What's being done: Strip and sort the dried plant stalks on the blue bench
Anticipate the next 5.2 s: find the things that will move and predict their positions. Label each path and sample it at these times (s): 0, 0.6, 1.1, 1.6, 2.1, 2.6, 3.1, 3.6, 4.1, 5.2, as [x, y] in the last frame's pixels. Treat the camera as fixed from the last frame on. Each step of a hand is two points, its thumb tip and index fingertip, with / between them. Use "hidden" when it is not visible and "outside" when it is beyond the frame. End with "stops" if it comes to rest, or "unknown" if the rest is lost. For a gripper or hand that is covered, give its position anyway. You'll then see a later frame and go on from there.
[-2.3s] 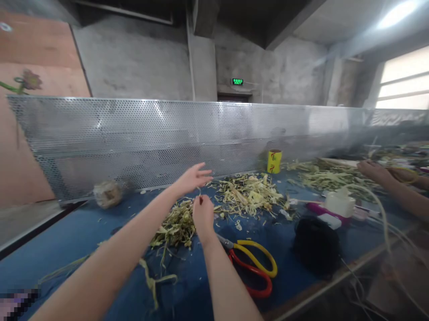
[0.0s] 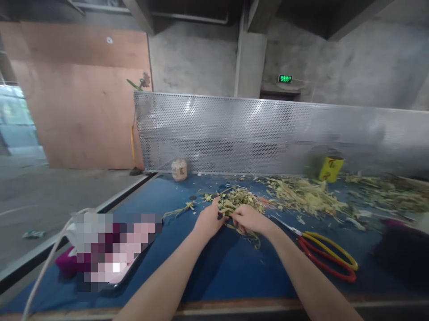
branched dried plant stalk: [236, 226] [232, 231] [226, 213] [217, 211] [219, 210] [224, 216] [225, 214] [225, 215] [225, 214] [229, 215]
left hand: [227, 216]/[224, 199] [217, 207]/[210, 191] [217, 194]/[208, 180] [218, 196]/[209, 183] [218, 195]/[209, 184] [224, 203]/[213, 185] [224, 204]/[210, 185] [223, 202]/[210, 181] [221, 201]/[213, 181] [226, 204]/[211, 181]
right hand: [230, 214]/[235, 227] [226, 221]/[229, 228] [234, 205]/[229, 207] [219, 207]/[224, 212] [219, 200]/[221, 205] [225, 201]/[226, 209] [226, 204]/[229, 210] [227, 204]/[231, 210] [222, 200]/[223, 208] [228, 204]/[234, 210]

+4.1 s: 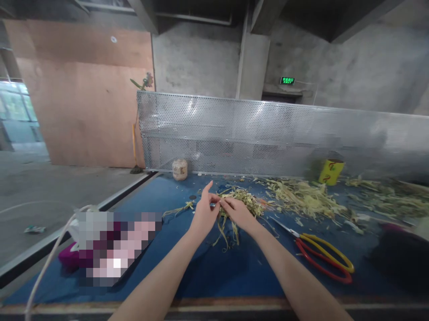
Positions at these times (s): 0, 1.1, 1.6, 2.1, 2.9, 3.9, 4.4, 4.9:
right hand: [221, 201]/[222, 209] [227, 205]/[232, 211] [229, 200]/[234, 209] [227, 198]/[230, 208] [225, 199]/[228, 204] [225, 201]/[228, 206] [228, 202]/[230, 210] [228, 202]/[233, 209]

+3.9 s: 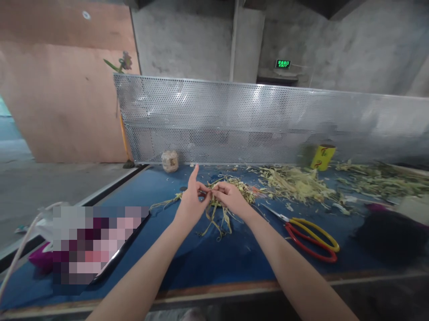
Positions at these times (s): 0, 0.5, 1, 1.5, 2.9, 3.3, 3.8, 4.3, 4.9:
left hand: [210, 192]/[196, 165] [211, 192]/[199, 165] [211, 193]/[199, 165] [209, 193]/[196, 166] [199, 189]/[182, 169] [201, 187]/[189, 169] [200, 183]/[186, 167] [213, 195]/[205, 181] [211, 189]/[205, 178]
right hand: [212, 191]/[216, 195] [216, 191]/[218, 200] [216, 192]/[221, 198] [215, 193]/[216, 199] [214, 191]/[215, 198] [205, 199]/[212, 203] [209, 193]/[211, 199] [212, 187]/[209, 191] [208, 194]/[212, 201]

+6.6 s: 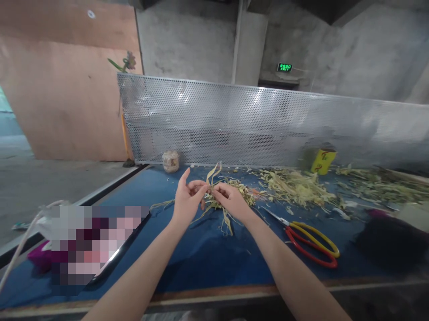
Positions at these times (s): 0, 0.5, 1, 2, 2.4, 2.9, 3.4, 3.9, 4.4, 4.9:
branched dried plant stalk: [211, 189] [202, 182] [209, 190] [215, 192] [213, 194] [214, 195] [214, 197] [219, 201] stops
left hand: [210, 186]/[190, 166] [202, 182]/[183, 169] [207, 186]/[190, 169] [213, 193]/[196, 169] [212, 193]/[195, 168] [213, 192]/[192, 167] [212, 192]/[195, 170] [215, 193]/[198, 176] [216, 195]/[200, 177] [218, 196]/[200, 178]
right hand: [213, 191]/[216, 198] [242, 175]/[240, 175] [210, 194]/[211, 201] [213, 190]/[215, 200] [216, 194]/[219, 204] [215, 191]/[218, 202] [216, 188]/[217, 199] [216, 192]/[220, 202] [220, 194]/[226, 205] [220, 196]/[225, 207]

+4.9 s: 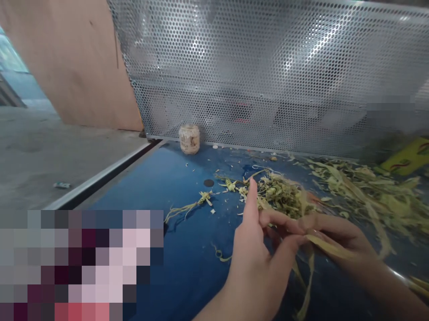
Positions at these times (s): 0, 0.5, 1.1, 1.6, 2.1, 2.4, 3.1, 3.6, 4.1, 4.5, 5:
branched dried plant stalk: [308, 243] [292, 230] [286, 223] [291, 224] [283, 220] [287, 224] [293, 226] [293, 223] [289, 221] [284, 220] [293, 221]
left hand: [300, 236]/[250, 181] [286, 224]/[243, 178] [279, 213]/[238, 170] [286, 213]/[241, 169] [283, 210]/[242, 167] [287, 217]/[241, 167] [297, 221]/[243, 168] [288, 214]/[236, 167] [286, 213]/[233, 170] [289, 217]/[235, 169] [299, 219]/[247, 172]
right hand: [303, 234]/[302, 249] [287, 220]/[291, 234] [285, 221]/[282, 237] [286, 212]/[294, 236] [280, 211]/[286, 231] [279, 208]/[284, 222] [282, 205]/[282, 217] [303, 203]/[290, 216] [322, 188]/[287, 207] [288, 215]/[286, 235] [292, 217]/[292, 234]

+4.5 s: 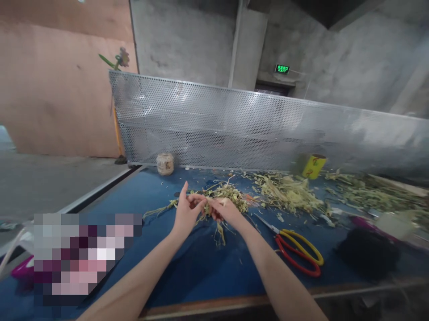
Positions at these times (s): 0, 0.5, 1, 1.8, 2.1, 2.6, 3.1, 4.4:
branched dried plant stalk: [208, 204] [212, 204] [211, 205] [217, 210] [214, 210] [212, 209] [210, 206] [209, 202]

